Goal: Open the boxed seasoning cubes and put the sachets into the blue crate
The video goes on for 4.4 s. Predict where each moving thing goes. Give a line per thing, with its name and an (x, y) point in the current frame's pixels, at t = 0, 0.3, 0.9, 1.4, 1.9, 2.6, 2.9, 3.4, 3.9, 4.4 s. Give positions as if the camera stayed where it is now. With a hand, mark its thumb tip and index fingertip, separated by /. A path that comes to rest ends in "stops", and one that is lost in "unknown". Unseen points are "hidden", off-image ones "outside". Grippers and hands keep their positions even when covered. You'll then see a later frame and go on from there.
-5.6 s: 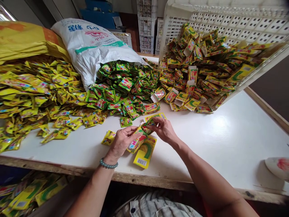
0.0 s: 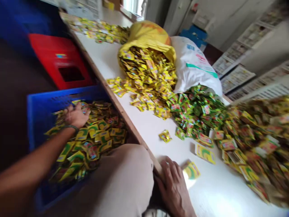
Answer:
yellow seasoning box: (191, 174) (191, 174) (175, 165) (175, 163) (166, 143) (168, 131) (173, 138) (171, 138) (168, 138) (171, 143)
yellow sachet: (165, 136) (165, 136) (170, 133) (194, 137) (184, 137) (180, 137) (185, 135) hidden hidden hidden
green sachet: (180, 133) (180, 133) (180, 133) (180, 133) (180, 133) (180, 133) (180, 133) (180, 132) (182, 136) (176, 140)
right hand: (160, 177)/(163, 163) (176, 174)/(172, 166) (181, 161)/(182, 150) (194, 133)/(193, 138) (186, 135)/(185, 140) (183, 136)/(181, 137) (189, 135)/(187, 136) (180, 136)/(179, 130) (185, 137)/(184, 134) (178, 140)/(181, 135)

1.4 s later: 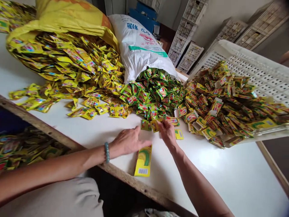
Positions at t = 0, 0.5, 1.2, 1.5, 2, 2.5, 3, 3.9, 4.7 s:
yellow seasoning box: (144, 160) (127, 145) (127, 131) (129, 138) (126, 140) (124, 141) (127, 146) (128, 144) (125, 143)
yellow sachet: (156, 125) (148, 128) (143, 131) (143, 129) hidden hidden hidden hidden hidden
green sachet: (146, 125) (146, 125) (146, 125) (146, 125) (145, 124) (146, 128) (141, 135) hidden hidden
left hand: (148, 142)/(141, 134) (135, 145)/(132, 121) (126, 135)/(129, 127) (135, 133)/(135, 132) (134, 135)/(133, 133) (132, 135)/(132, 132) (137, 140)/(139, 136) (138, 137)/(138, 132) (135, 134)/(131, 126)
right hand: (155, 122)/(156, 127) (149, 127)/(151, 130) (144, 129)/(145, 130) (147, 127)/(148, 128) (143, 129)/(142, 123) (146, 129)/(145, 126) (139, 137)/(142, 129) (139, 134)/(141, 124) (138, 132)/(133, 133)

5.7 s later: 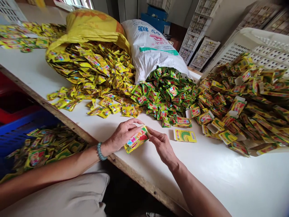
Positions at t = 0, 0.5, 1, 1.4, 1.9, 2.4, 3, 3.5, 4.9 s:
yellow seasoning box: (185, 136) (185, 136) (177, 145) (163, 164) (163, 164) (163, 164) (163, 164) hidden (145, 145)
yellow seasoning box: (183, 122) (183, 122) (176, 126) (157, 133) (168, 137) stops
yellow sachet: hidden (131, 110) (131, 110) (131, 110) (129, 123) (135, 137) (153, 134) (177, 133) (164, 136)
green sachet: hidden (166, 120) (166, 120) (166, 120) (145, 125) (144, 133) (158, 135) (167, 133) (169, 136)
right hand: (146, 134)/(142, 126) (151, 132)/(147, 127) (169, 129)/(173, 123) (152, 128)/(155, 127) (147, 126)/(146, 129) (146, 134)/(149, 134) (155, 136)/(161, 141) (180, 132)/(178, 133) (167, 133)/(166, 135)

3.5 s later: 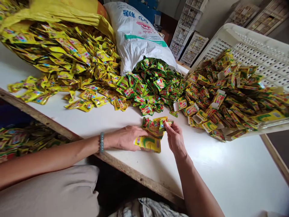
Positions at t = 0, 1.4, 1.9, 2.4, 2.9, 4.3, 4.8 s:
yellow seasoning box: hidden (132, 137) (132, 138) (131, 135) (129, 133) (125, 137) hidden
yellow sachet: (162, 123) (149, 126) (145, 125) hidden hidden hidden hidden
right hand: (166, 123)/(164, 124) (153, 124)/(153, 127) (147, 124)/(153, 127) (145, 126)/(143, 131) (140, 129)/(138, 128) (138, 132)/(134, 129) (137, 132)/(140, 120)

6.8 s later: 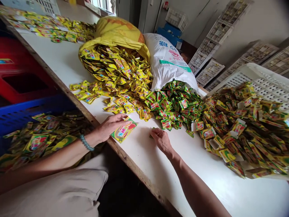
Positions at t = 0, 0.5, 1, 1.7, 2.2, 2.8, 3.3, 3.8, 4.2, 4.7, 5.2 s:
yellow seasoning box: (124, 130) (126, 129) (133, 136) (136, 140) (134, 133) (136, 139) (137, 140) (137, 140) (137, 140) (136, 133) (134, 138)
green sachet: (153, 133) (152, 132) (152, 132) (152, 132) (152, 131) (149, 134) (149, 135) (147, 133) hidden hidden hidden
yellow sachet: (144, 114) (142, 112) (152, 123) (148, 133) hidden hidden hidden hidden hidden hidden hidden
left hand: (133, 121)/(131, 118) (134, 122)/(134, 123) (143, 131)/(141, 128) (145, 136)/(143, 132) (140, 129)/(136, 126) (145, 136)/(143, 131) (145, 137)/(145, 132) (147, 136)/(146, 133) (146, 137)/(144, 132) (142, 126)/(140, 119) (141, 131)/(138, 124)
right hand: (152, 131)/(149, 136) (146, 114)/(141, 107) (153, 121)/(154, 124) (146, 132)/(152, 138) (151, 131)/(155, 134) (149, 134)/(148, 133) (151, 132)/(153, 127) (149, 134)/(153, 119) (147, 134)/(150, 122) (144, 132)/(145, 128) (144, 131)/(140, 131)

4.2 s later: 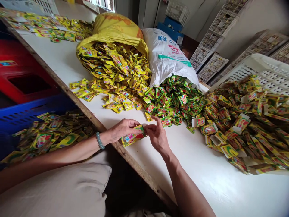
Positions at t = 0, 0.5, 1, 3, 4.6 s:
yellow seasoning box: (134, 136) (133, 129) (132, 134) hidden hidden
green sachet: hidden hidden hidden (145, 119) (143, 141)
left hand: (144, 133)/(142, 128) (140, 122)/(138, 115) (139, 127)/(136, 120) (120, 113)/(121, 108) (153, 131)/(151, 135)
right hand: (146, 130)/(148, 118) (142, 128)/(143, 124) (142, 127)/(138, 127) (146, 135)/(142, 128) (150, 137)/(155, 137)

